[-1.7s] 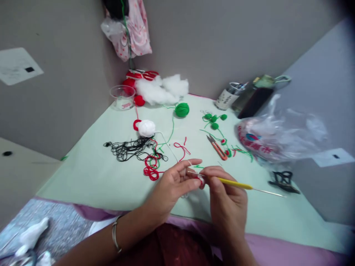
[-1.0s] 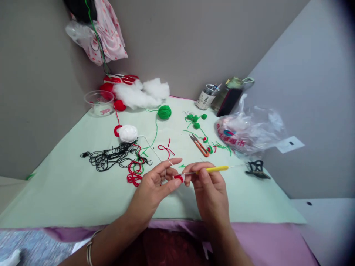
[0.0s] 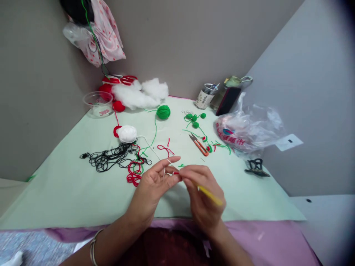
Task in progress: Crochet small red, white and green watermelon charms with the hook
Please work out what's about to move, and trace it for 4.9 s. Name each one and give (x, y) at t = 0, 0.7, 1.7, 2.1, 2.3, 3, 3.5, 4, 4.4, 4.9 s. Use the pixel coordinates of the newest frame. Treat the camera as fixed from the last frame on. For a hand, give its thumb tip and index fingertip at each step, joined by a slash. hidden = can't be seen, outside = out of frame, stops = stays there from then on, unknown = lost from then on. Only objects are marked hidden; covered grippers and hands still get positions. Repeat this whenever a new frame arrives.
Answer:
yellow-handled crochet hook: (210, 195) (216, 168) (221, 179) (221, 185) (212, 179) (193, 211) (196, 205) (216, 179) (212, 169) (213, 177)
right hand: (185, 179)/(177, 174) (202, 167)/(190, 171) (197, 172)/(187, 173) (194, 175)/(185, 171) (191, 171)/(184, 172) (184, 185)/(173, 178) (182, 180)/(175, 173) (189, 172)/(183, 172) (200, 167)/(191, 172) (191, 173)/(182, 174)

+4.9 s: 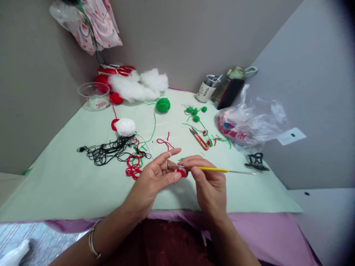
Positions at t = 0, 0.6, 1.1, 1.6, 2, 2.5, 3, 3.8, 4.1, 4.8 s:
yellow-handled crochet hook: (214, 170) (225, 174) (224, 171) (224, 174) (215, 162) (217, 191) (226, 179) (207, 159) (213, 166) (264, 159)
red and white crochet watermelon piece: (181, 172) (177, 171) (175, 167) (174, 166) (179, 170) (176, 170) (173, 167) (176, 177) (179, 170) (253, 178)
left hand: (185, 172)/(181, 150) (180, 168)/(178, 152) (178, 164)/(178, 149) (177, 162)/(179, 150) (182, 167)/(181, 152) (178, 168)/(177, 152) (176, 164)/(178, 151) (181, 172)/(187, 157) (183, 168)/(181, 153) (143, 117)/(143, 126)
right hand: (192, 166)/(183, 167) (199, 169)/(188, 170) (200, 166)/(190, 167) (195, 165)/(187, 163) (197, 160)/(189, 162) (191, 179)/(179, 178) (199, 170)/(189, 167) (202, 155)/(194, 163) (193, 163)/(186, 163) (263, 161)/(248, 166)

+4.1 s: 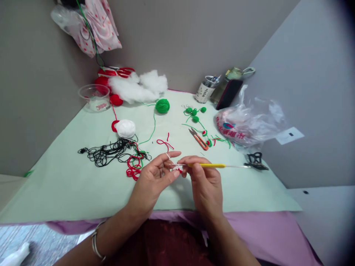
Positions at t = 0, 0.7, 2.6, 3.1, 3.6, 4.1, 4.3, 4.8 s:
yellow-handled crochet hook: (212, 166) (261, 158) (194, 154) (199, 168) (200, 166) (196, 166) (215, 163) (228, 171)
red and white crochet watermelon piece: (179, 170) (250, 177) (191, 173) (202, 191) (205, 197) (196, 195) (205, 184) (225, 193)
green working yarn strand: (154, 129) (154, 129) (162, 120) (167, 142) (179, 149) (171, 152) (170, 151) (161, 143)
left hand: (183, 168)/(181, 153) (143, 118)/(144, 127) (147, 63)/(143, 74) (209, 161)/(207, 148) (169, 130)/(179, 143) (185, 154)/(190, 156) (177, 147)/(175, 147) (178, 149)/(173, 135)
right hand: (193, 163)/(185, 163) (260, 160)/(246, 166) (188, 157)/(177, 162) (194, 172)/(185, 180) (196, 177)/(188, 181) (188, 174)/(178, 172) (203, 168)/(194, 167) (228, 175)/(215, 172)

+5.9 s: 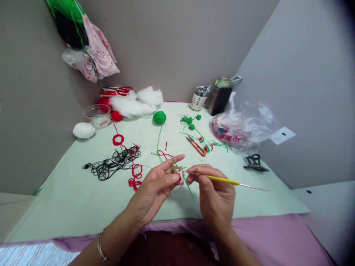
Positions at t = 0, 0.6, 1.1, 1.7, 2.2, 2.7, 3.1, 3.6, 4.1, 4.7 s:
yellow-handled crochet hook: (222, 180) (218, 192) (214, 181) (218, 170) (232, 196) (225, 201) (226, 191) (220, 193) (213, 195) (222, 172)
green working yarn strand: (166, 156) (168, 157) (167, 160) (167, 163) (168, 164) (169, 161) (179, 158) (168, 165) (168, 162) (170, 158)
left hand: (182, 173)/(184, 155) (187, 173)/(180, 153) (188, 176)/(184, 158) (184, 177)/(185, 165) (182, 176)/(182, 165) (180, 170)/(183, 162) (182, 167)/(195, 168) (174, 175)/(184, 157) (179, 171)/(179, 163) (178, 172)/(185, 163)
right hand: (198, 175)/(196, 171) (192, 178)/(185, 172) (194, 175)/(187, 173) (207, 169)/(198, 175) (199, 186)/(189, 185) (198, 185)/(187, 183) (200, 184)/(189, 186) unknown

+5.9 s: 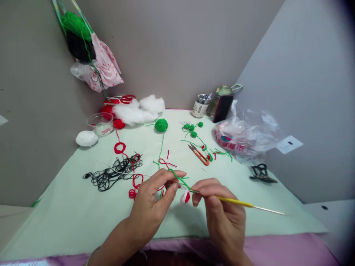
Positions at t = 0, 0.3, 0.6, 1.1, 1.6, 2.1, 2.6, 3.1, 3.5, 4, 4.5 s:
yellow-handled crochet hook: (236, 202) (234, 209) (229, 229) (233, 222) (235, 197) (216, 217) (220, 193) (226, 188) (236, 212) (222, 247) (225, 249)
left hand: (176, 181)/(186, 179) (182, 185)/(188, 175) (185, 190)/(186, 174) (186, 189)/(182, 167) (183, 187)/(179, 168) (191, 191)/(187, 171) (190, 191)/(189, 176) (187, 191)/(187, 179) (190, 194)/(187, 179) (180, 183)/(184, 166) (187, 186)/(191, 172)
right hand: (208, 194)/(198, 194) (203, 195)/(192, 197) (198, 203)/(188, 198) (201, 202)/(191, 194) (213, 191)/(203, 191) (192, 196)/(183, 191) (199, 188)/(192, 188) (211, 187)/(200, 190) (202, 200)/(192, 199) (197, 208)/(185, 202) (197, 209)/(183, 207)

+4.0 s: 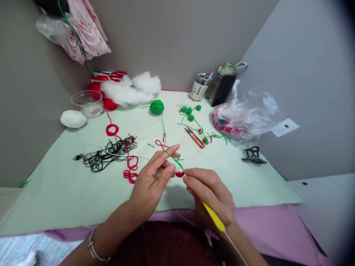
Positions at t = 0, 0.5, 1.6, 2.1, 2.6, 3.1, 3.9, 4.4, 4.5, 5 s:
yellow-handled crochet hook: (214, 217) (217, 219) (205, 220) (231, 179) (222, 189) (212, 185) (214, 178) (212, 183) (216, 175) (221, 162)
red and white crochet watermelon piece: (179, 173) (180, 173) (185, 177) (183, 180) (182, 174) (183, 171) (188, 173) (184, 172) (184, 172) (182, 174)
green working yarn strand: (166, 151) (170, 149) (173, 153) (173, 154) (174, 156) (172, 153) (172, 156) (172, 155) (171, 154) (168, 156)
left hand: (176, 162)/(180, 146) (182, 164)/(187, 151) (185, 171)/(185, 151) (186, 174)/(187, 155) (184, 169)/(187, 159) (188, 171)/(186, 155) (185, 167)/(186, 159) (188, 171)/(185, 157) (188, 172)/(185, 156) (184, 170)/(185, 158)
right hand: (191, 185)/(180, 179) (191, 186)/(178, 184) (190, 185)/(180, 181) (205, 173)/(196, 175) (195, 175)/(187, 170) (185, 173)/(185, 171) (189, 168)/(191, 167) (187, 169)/(187, 169) (190, 168)/(189, 167) (207, 163)/(197, 167)

